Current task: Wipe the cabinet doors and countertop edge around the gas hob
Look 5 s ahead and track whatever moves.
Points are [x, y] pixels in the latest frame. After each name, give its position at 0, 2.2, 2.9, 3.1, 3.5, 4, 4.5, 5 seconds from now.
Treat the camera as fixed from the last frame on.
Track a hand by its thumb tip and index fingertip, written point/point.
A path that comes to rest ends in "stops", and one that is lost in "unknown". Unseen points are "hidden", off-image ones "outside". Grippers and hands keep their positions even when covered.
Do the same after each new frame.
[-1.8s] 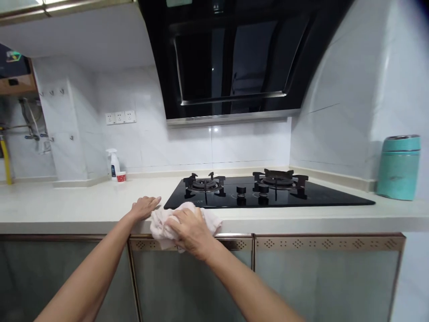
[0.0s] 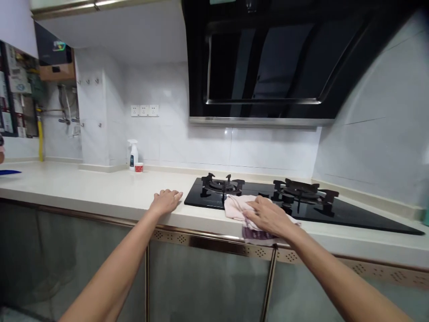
pale pink cleaning cloth: [255, 217] [395, 231] [266, 226] [222, 220] [199, 221] [234, 225] [183, 198] [134, 207]
left hand: [180, 195]/[180, 195] [181, 193]/[178, 194] [182, 194]/[179, 196] [182, 193]/[179, 195] [186, 194]/[185, 190] [245, 221]/[238, 208] [185, 188]/[183, 187] [138, 195]/[138, 194]
right hand: [246, 209]/[247, 208] [389, 217]/[397, 233] [258, 239]/[258, 223] [214, 237]/[211, 221] [195, 215]/[191, 204] [249, 210]/[243, 205] stops

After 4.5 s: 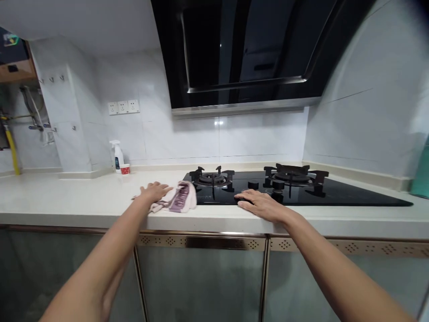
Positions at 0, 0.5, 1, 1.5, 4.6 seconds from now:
pale pink cleaning cloth: [171, 198] [116, 214] [213, 221] [226, 223] [278, 249]
left hand: [171, 187]/[170, 186] [118, 201]/[119, 200] [230, 235]/[216, 208] [233, 242]/[225, 211] [218, 267]/[212, 253]
right hand: [239, 202]/[234, 198] [238, 201]/[233, 198] [240, 191]/[234, 198] [243, 192]/[236, 199] [251, 250]/[285, 247]

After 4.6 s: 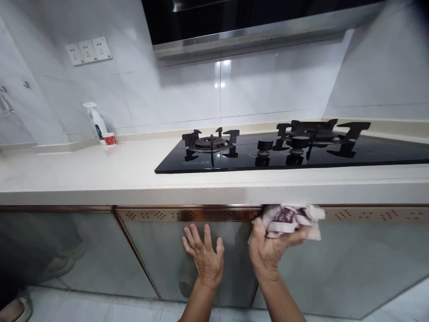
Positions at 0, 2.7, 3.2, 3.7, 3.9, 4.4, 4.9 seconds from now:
pale pink cleaning cloth: [290, 221] [243, 249] [212, 226] [162, 230] [171, 230] [204, 239] [199, 233]
left hand: [214, 238]/[207, 227] [205, 252]/[200, 229] unknown
right hand: [254, 222]/[299, 218] [239, 258]/[235, 245] [196, 238]/[192, 218] [145, 252]/[139, 233] [162, 247]/[152, 235] [250, 229]/[247, 218] [256, 218]/[255, 206]

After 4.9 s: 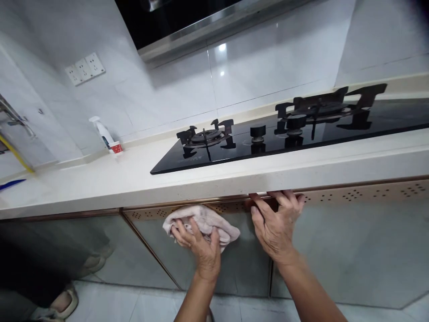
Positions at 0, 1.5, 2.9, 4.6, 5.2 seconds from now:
pale pink cleaning cloth: [201, 226] [224, 239] [172, 248] hidden [231, 228]
left hand: [218, 227]/[209, 215] [233, 252]/[234, 238] [173, 253]/[178, 244] unknown
right hand: [254, 207]/[252, 195] [257, 209]/[256, 194] [254, 206]/[256, 192] [255, 208]/[256, 193] [258, 236]/[248, 226]

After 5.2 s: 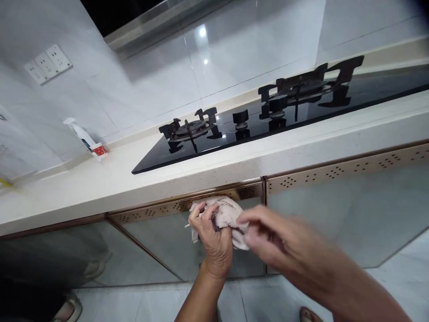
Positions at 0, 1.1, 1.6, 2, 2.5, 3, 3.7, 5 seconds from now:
pale pink cleaning cloth: [220, 221] [213, 212] [296, 198] [279, 200] [256, 204] outside [254, 204] [323, 191]
left hand: [223, 218]/[217, 206] [179, 218]/[175, 211] [200, 216]/[190, 203] [203, 214]/[188, 202] [208, 214]/[192, 202] [209, 211]/[192, 201] [225, 214]/[216, 198] [230, 213]/[217, 198]
right hand: [243, 227]/[234, 218] [201, 221]/[192, 209] [278, 201]/[294, 190] unknown

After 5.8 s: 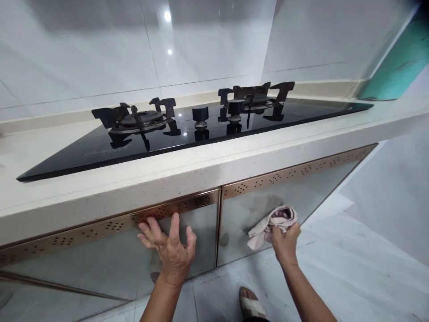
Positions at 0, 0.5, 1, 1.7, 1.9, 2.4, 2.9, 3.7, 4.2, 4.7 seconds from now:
pale pink cleaning cloth: [275, 224] [207, 244] [246, 241] [296, 181] [239, 201] [287, 187] [339, 172] [190, 220] [189, 220] [183, 225]
left hand: [186, 226]/[175, 214] [185, 227]/[176, 215] [186, 226]/[176, 214] [186, 225]/[176, 214] [185, 226]/[175, 212] [186, 225]/[176, 214] [186, 227]/[176, 214] [164, 256]/[144, 232] [189, 281]/[178, 287] unknown
right hand: [273, 224]/[280, 219] [203, 255]/[203, 251] [255, 245]/[254, 232] [271, 198]/[275, 181] [219, 224]/[215, 206] unknown

